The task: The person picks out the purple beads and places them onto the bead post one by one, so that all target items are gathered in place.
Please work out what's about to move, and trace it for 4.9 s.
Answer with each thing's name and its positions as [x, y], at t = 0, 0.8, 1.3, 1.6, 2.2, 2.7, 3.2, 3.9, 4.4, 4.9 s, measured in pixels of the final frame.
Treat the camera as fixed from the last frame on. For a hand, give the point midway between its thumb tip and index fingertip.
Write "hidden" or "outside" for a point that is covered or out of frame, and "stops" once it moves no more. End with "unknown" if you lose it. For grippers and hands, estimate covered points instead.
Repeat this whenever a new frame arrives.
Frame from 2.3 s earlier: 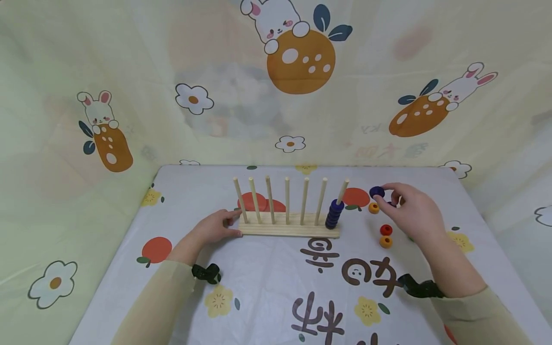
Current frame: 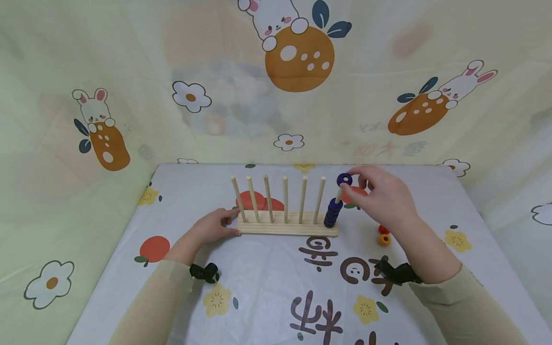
purple bead: [344, 179] [345, 180] [338, 198] stops
right hand: [350, 181] [351, 181] [351, 181] [351, 181] [355, 184] [364, 186] [382, 193] [395, 202] [395, 206] [396, 208]

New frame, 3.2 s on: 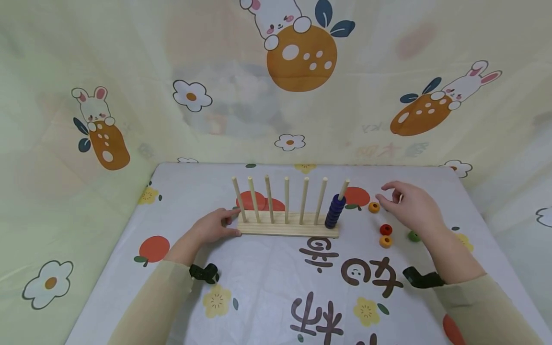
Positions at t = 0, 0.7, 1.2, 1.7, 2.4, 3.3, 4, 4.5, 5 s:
purple bead: hidden [389, 207] [390, 206] [390, 206] [390, 203] [379, 194] [369, 188] [365, 185] [363, 180]
right hand: [384, 194] [396, 203] [396, 207] [397, 209] [397, 207] [385, 196] [376, 190] [372, 187] [371, 183]

